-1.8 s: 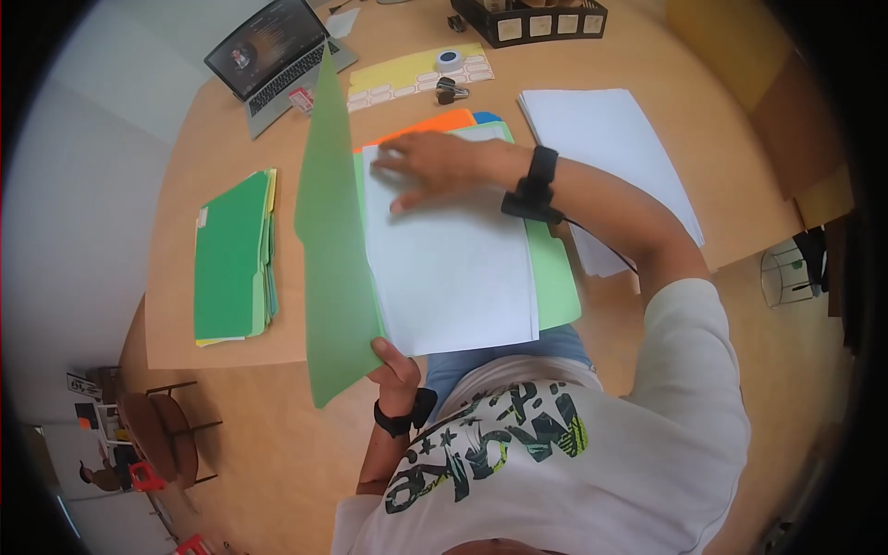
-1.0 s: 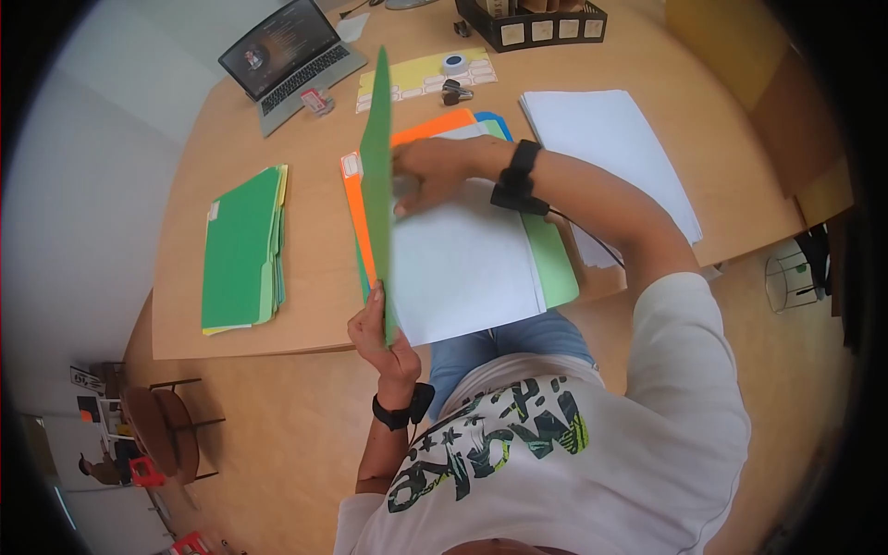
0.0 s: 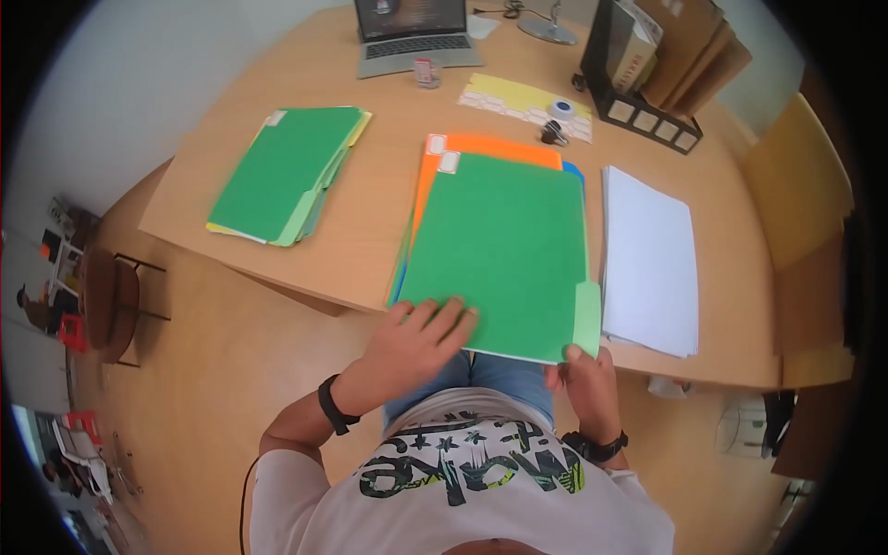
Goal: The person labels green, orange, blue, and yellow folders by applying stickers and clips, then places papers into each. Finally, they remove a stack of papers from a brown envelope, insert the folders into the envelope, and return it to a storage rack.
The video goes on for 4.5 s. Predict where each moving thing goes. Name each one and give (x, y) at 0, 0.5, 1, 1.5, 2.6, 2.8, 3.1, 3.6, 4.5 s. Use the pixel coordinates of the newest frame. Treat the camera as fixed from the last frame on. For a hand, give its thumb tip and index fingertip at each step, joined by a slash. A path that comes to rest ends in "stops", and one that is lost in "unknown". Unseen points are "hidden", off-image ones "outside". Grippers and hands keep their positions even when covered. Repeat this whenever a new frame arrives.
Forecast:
green folder: (499, 257) (372, 208) (281, 170) (292, 161) stops
orange folder: (493, 148) (493, 148) (493, 148) (493, 148) (517, 232) (504, 230) (455, 218) (457, 225) (429, 214)
white paper sheets: hidden hidden hidden hidden hidden hidden (654, 260) (650, 264) (550, 194)
left hand: (440, 341)/(467, 311) (306, 241)/(307, 206) (230, 231)/(252, 203) (478, 324)/(487, 278) (444, 290)/(464, 252) (417, 272)/(414, 242) (392, 263)/(393, 256) (391, 266)/(391, 258) (400, 263)/(405, 262)
right hand: (571, 347)/(546, 359) (553, 339)/(530, 337) (542, 336)/(524, 337) (574, 332)/(554, 332) (562, 319)/(565, 308) (562, 322)/(566, 309) (619, 324)/(650, 294) (622, 335)/(633, 316) (520, 292)/(520, 273)

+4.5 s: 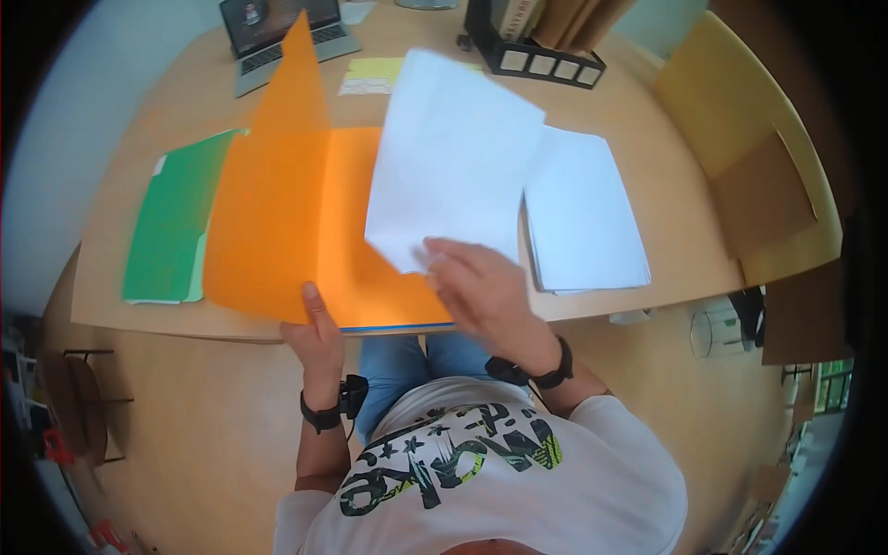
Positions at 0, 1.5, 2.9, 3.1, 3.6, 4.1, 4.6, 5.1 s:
orange folder: (326, 222) (322, 221) (312, 223) (315, 221) (321, 222) (326, 224) (325, 221) (406, 214)
black binder clip: hidden (445, 98) (353, 121) (354, 122) (451, 108) (465, 113) stops
white paper sheets: (451, 164) (408, 227) stops
left hand: (310, 285)/(317, 281) (310, 291)/(316, 292) (309, 297)/(304, 276) (309, 297)/(303, 275) (311, 293)/(311, 281) (316, 293)/(319, 288) (317, 294)/(310, 266) (340, 301)/(334, 264)
right hand: (444, 280)/(438, 260) (467, 120)/(475, 104) (357, 121)/(364, 124) (359, 122)/(360, 126) (459, 121)/(449, 106) (452, 101)/(445, 90) (413, 97)/(404, 95) (426, 83)/(416, 80)

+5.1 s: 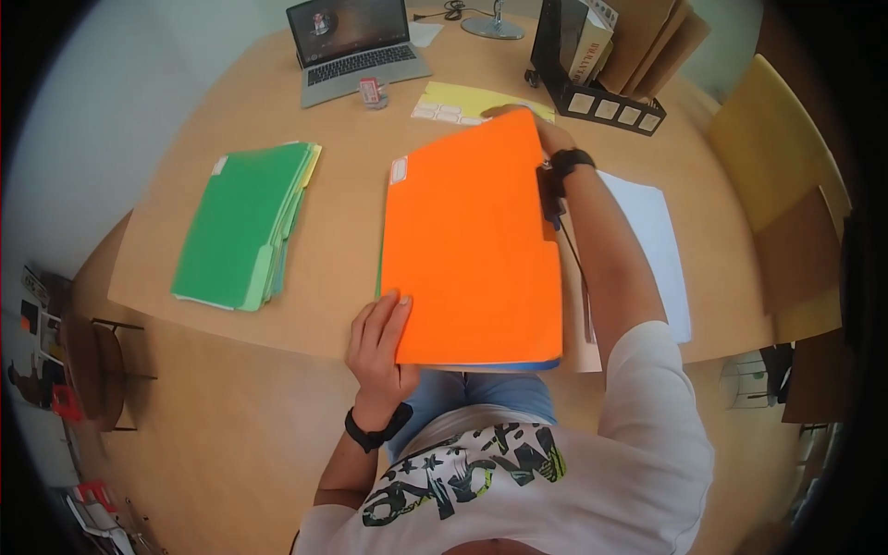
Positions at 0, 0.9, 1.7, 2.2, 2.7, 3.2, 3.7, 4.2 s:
orange folder: (472, 253) (476, 279) (495, 291) (511, 345) (505, 302) (289, 260) (222, 244) (236, 230)
white paper sheets: (473, 268) (473, 268) (517, 377) hidden hidden hidden hidden hidden
left hand: (406, 336)/(405, 300) (427, 344)/(420, 310) (412, 364)/(416, 334) (430, 447)/(399, 394) (415, 422)/(417, 402) (227, 349)/(215, 319) (185, 290)/(183, 289) (191, 279)/(155, 288)
right hand: (499, 121)/(488, 116) (436, 198)/(416, 182) (603, 385)/(579, 406) (572, 402)/(549, 390) (551, 406)/(538, 391) (560, 376)/(543, 339) (538, 355)/(544, 326) (530, 363)/(538, 340)

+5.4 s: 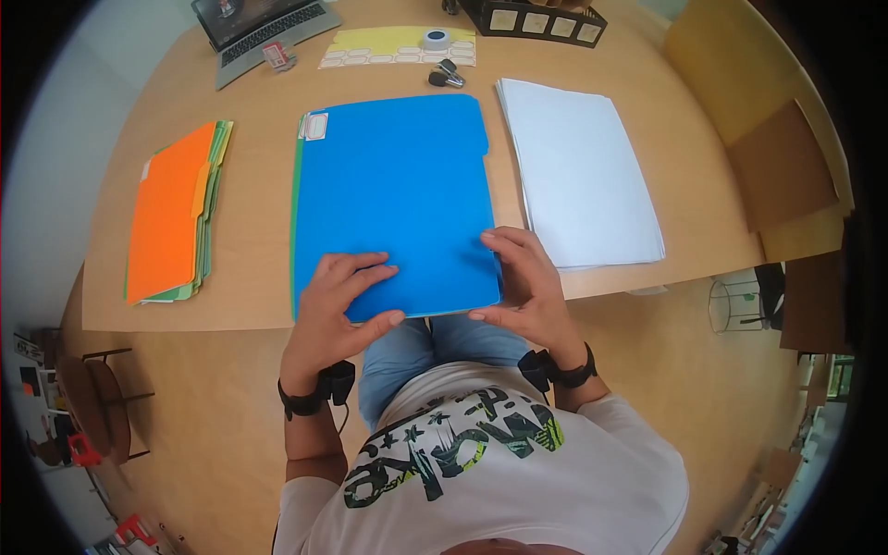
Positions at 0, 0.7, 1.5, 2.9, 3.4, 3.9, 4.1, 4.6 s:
blue folder: (395, 205) (395, 199) (403, 200) (284, 214) (283, 222) (285, 215) (293, 210) (291, 201)
white paper sheets: (576, 173) (576, 173) (576, 173) (434, 156) (392, 207) stops
left hand: (400, 309)/(392, 272) (344, 294)/(345, 244) (348, 281)/(354, 250) (283, 287)/(281, 262) (270, 292)/(275, 267) (285, 288)/(291, 271) (288, 290)/(291, 269) (290, 292)/(282, 266)
right hand: (474, 316)/(484, 241) (485, 289)/(470, 272) (568, 268)/(588, 218) (423, 274)/(392, 242) (349, 324)/(334, 294) (370, 334)/(347, 270) (459, 99)/(466, 77) (443, 79)/(452, 70)

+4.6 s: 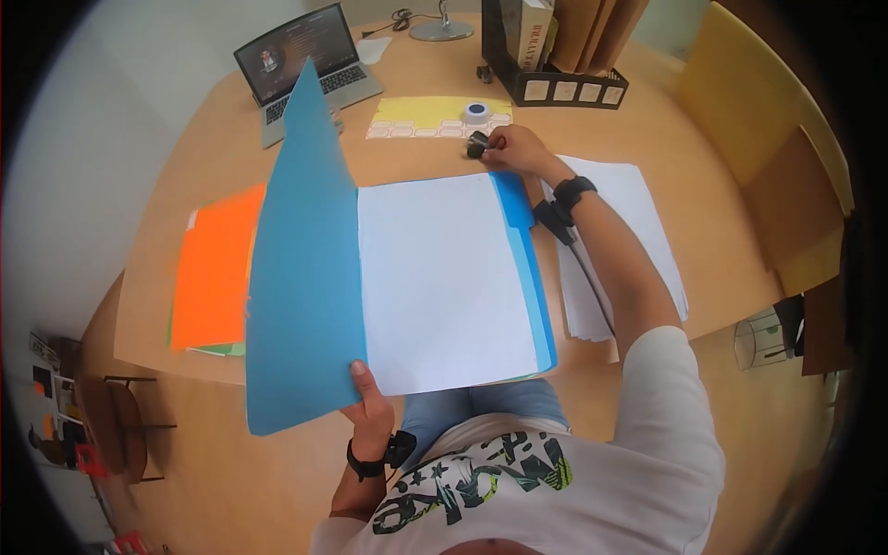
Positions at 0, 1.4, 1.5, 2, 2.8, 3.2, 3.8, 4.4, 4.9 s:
blue folder: (354, 277) (351, 281) (352, 281) (356, 282) (366, 278) (446, 279) (450, 287) (458, 299) (460, 316)
black binder clip: (479, 144) (455, 141) (482, 150) (511, 153) stops
white paper sheets: (444, 282) (444, 282) (444, 282) (444, 282) (444, 282) (486, 385) (488, 380) (483, 394) (508, 408)
left hand: (357, 364)/(346, 339) (361, 369)/(344, 345) (363, 368)/(347, 342) (355, 365)/(334, 342) (375, 359)/(356, 330) (400, 378)/(402, 334) (409, 380)/(411, 337) (405, 389)/(412, 351) (394, 407)/(400, 372)
right hand: (486, 156)/(493, 146) (466, 139)/(461, 136) (495, 145)/(488, 140) (529, 149)/(516, 146) (447, 139)/(433, 136) (482, 103)/(468, 101) (407, 216)/(380, 208) (439, 232)/(433, 223) (539, 444)/(536, 426)

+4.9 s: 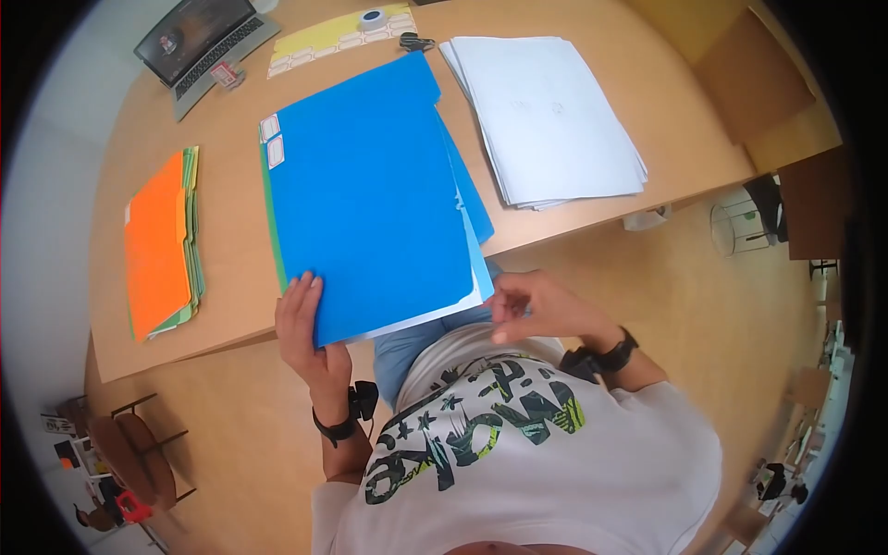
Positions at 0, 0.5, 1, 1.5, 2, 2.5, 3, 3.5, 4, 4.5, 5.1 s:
blue folder: (375, 208) (383, 224) (383, 225) (390, 232) (217, 259) (150, 259) (156, 237) stops
blue folder: (465, 194) (465, 194) (465, 194) (465, 194) (465, 194) (465, 194) (465, 194) (465, 194) (377, 166) (372, 167) (237, 216)
white paper sheets: (458, 302) (420, 238) (383, 174) (349, 119) hidden hidden hidden hidden hidden hidden hidden
white paper sheets: (544, 118) (544, 118) (544, 118) (544, 118) (544, 118) (544, 118) (544, 118) (544, 118) (545, 111) (549, 106) (360, 148)
left hand: (324, 322)/(318, 281) (332, 324)/(327, 287) (337, 324)/(328, 286) (350, 376)/(306, 344) (199, 369)/(181, 343) (141, 327)/(141, 323) (218, 314)/(183, 303) (394, 286)/(373, 235) (360, 263)/(361, 239) (334, 258)/(329, 236) (226, 311)/(223, 286)
right hand: (496, 335)/(491, 315) (475, 300)/(460, 295) (476, 281)/(463, 283) (498, 301)/(486, 283) (458, 327)/(427, 289) (475, 331)/(451, 311) (567, 209)/(562, 192) (552, 204)/(558, 163) (566, 183)/(563, 169) (596, 159)/(588, 156) (357, 258)/(325, 232)

